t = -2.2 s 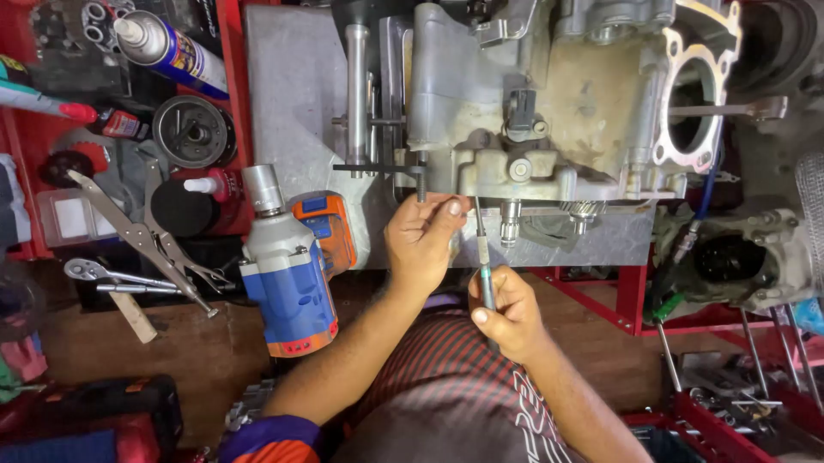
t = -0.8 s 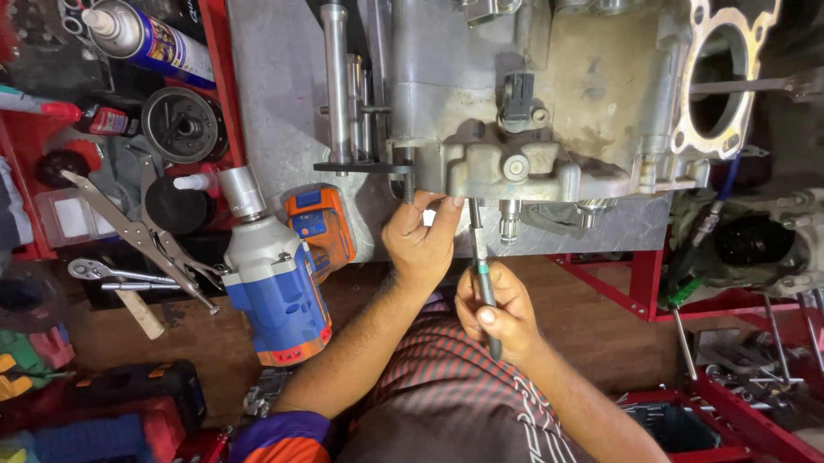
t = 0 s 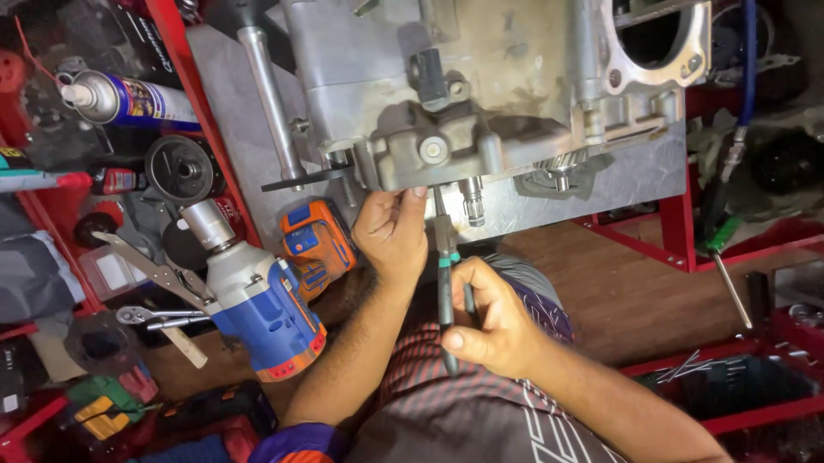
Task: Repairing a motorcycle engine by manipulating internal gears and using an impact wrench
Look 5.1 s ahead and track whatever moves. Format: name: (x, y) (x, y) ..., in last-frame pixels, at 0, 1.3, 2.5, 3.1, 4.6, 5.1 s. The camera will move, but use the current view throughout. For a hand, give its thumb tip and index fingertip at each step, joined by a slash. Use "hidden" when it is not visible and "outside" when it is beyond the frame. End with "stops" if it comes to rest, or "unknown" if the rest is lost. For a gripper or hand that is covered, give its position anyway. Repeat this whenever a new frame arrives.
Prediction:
pliers with black and teal handles: (449, 261) (444, 260) (450, 257) (459, 256) (459, 250) (466, 247)
right hand: (445, 334)/(460, 303) (422, 343)/(446, 310) (447, 333)/(452, 282) (456, 326)/(463, 282) (456, 303)/(464, 278) (480, 309)/(466, 278)

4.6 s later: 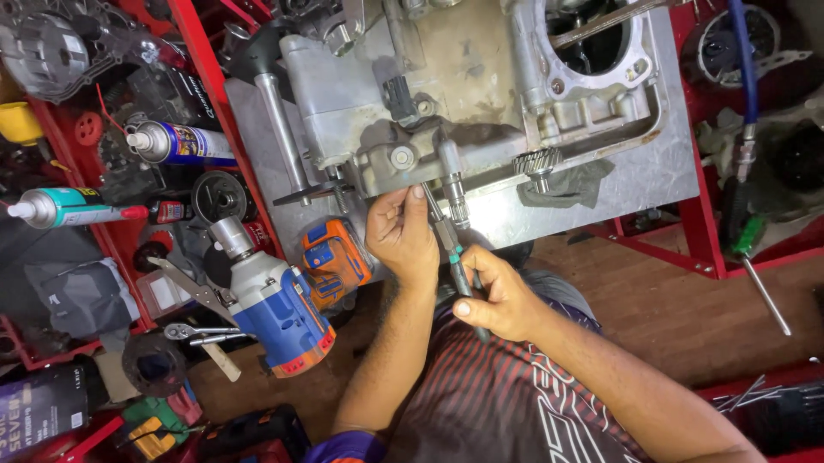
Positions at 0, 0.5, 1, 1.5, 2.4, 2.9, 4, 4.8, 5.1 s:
pliers with black and teal handles: (455, 255) (459, 250) (459, 250) (464, 248) (442, 249) (457, 245) (471, 249) (467, 247) (455, 248)
left hand: (419, 192)/(405, 191) (417, 193)/(404, 192) (423, 196)/(410, 200) (428, 190)/(415, 192) (430, 183)/(420, 186) (426, 181)/(422, 182) (448, 199)/(440, 188) (447, 193)/(437, 185) (445, 189)/(438, 185)
right hand: (452, 304)/(462, 282) (472, 308)/(462, 281) (474, 299)/(460, 273) (475, 302)/(464, 269) (460, 301)/(453, 260) (450, 282)/(445, 223) (462, 320)/(482, 223) (452, 319)/(478, 221) (434, 321)/(466, 219)

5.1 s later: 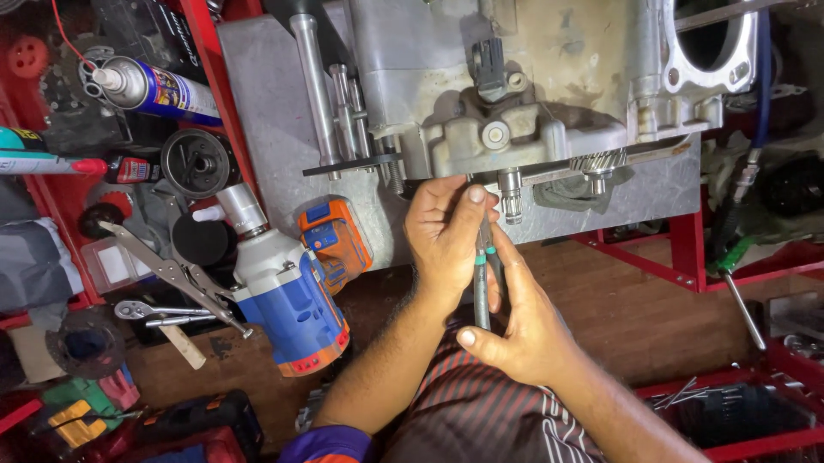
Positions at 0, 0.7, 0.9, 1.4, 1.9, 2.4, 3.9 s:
left hand: (475, 190)/(465, 184) (456, 189)/(450, 182) (458, 181)/(448, 181) (457, 176)/(448, 176) stops
right hand: (460, 334)/(495, 225) (458, 327)/(479, 237) (460, 328)/(475, 239) (472, 306)/(476, 233) (475, 319)/(479, 239) (475, 298)/(476, 246) (469, 295)/(483, 269)

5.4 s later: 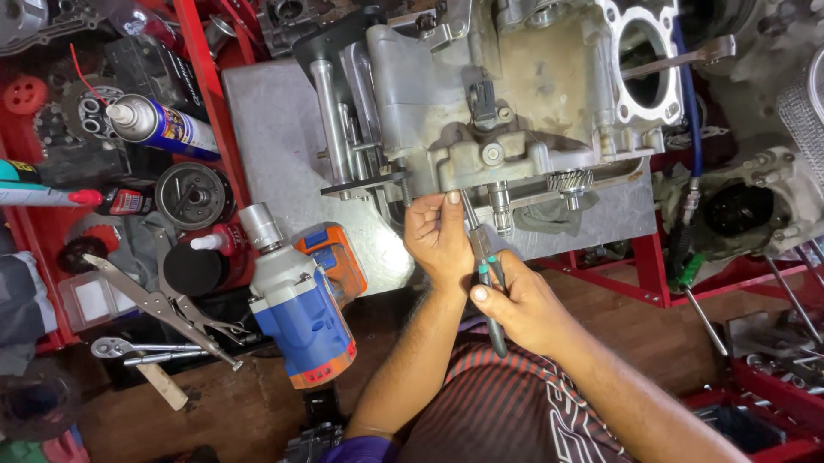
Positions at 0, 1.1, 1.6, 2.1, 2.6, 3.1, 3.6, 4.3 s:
pliers with black and teal handles: (487, 265) (485, 265) (504, 276) (576, 264) (615, 211) stops
left hand: (454, 195)/(445, 201) (455, 196)/(444, 202) (459, 207)/(448, 214) (439, 236)/(432, 224) (464, 207)/(438, 205) (465, 194)/(444, 206) stops
right hand: (476, 289)/(490, 287) (471, 303)/(486, 289) (503, 316)/(511, 287) (558, 283)/(574, 278) (605, 224)/(617, 229) (614, 243)/(631, 219) (629, 246)/(658, 214) (568, 265)/(601, 229)

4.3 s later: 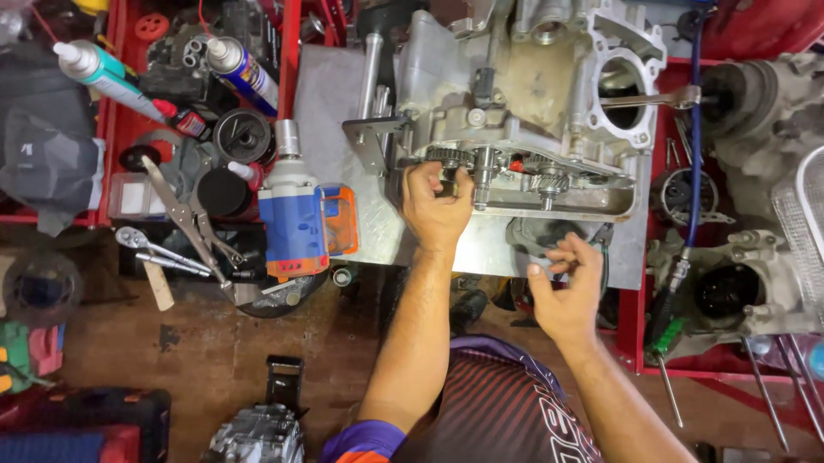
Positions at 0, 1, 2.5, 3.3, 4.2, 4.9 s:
round steel gear: (449, 157) (449, 157) (449, 160) (446, 189) (410, 221) (422, 235)
left hand: (457, 169)/(438, 169) (449, 171)/(438, 164) (422, 181)/(431, 176) (419, 181)/(436, 196) (387, 199)/(434, 200) (420, 218)/(435, 209)
right hand: (536, 265)/(571, 237) (459, 208)/(461, 179) (465, 178)/(474, 167) (463, 195)/(462, 193) (528, 259)/(544, 244) (565, 263)/(615, 254)

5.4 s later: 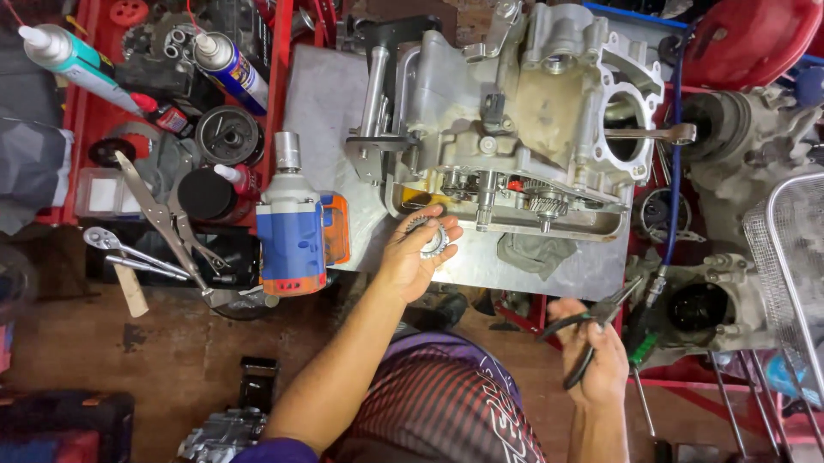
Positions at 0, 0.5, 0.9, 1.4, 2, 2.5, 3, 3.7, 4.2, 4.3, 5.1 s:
pliers with black and teal handles: (595, 320) (467, 262) (456, 239) (455, 238) (456, 237) (449, 237) (451, 238) (449, 272) (485, 321) (487, 327) (624, 353)
round steel gear: (429, 238) (425, 222) (435, 220) (431, 210) (430, 209) (433, 216) (436, 212) (436, 235) (452, 264) (459, 268) (499, 293)
left hand: (436, 223)/(439, 212) (437, 211)/(443, 205) (451, 208)/(455, 208) (448, 204)/(453, 206) (448, 202)/(453, 205) (445, 195)/(445, 197) (446, 181)/(456, 187) (444, 214)/(461, 216) (463, 256)/(468, 254) (473, 259)/(478, 257) (510, 279)/(514, 278)
right hand: (593, 325)/(568, 310) (428, 313)/(461, 266) (412, 287)/(450, 243) (409, 287)/(449, 244) (412, 286)/(454, 243) (405, 277)/(447, 254) (414, 275)/(450, 257) (414, 316)/(450, 295) (498, 342)/(472, 334) (470, 352)/(477, 342) (632, 358)/(596, 342)

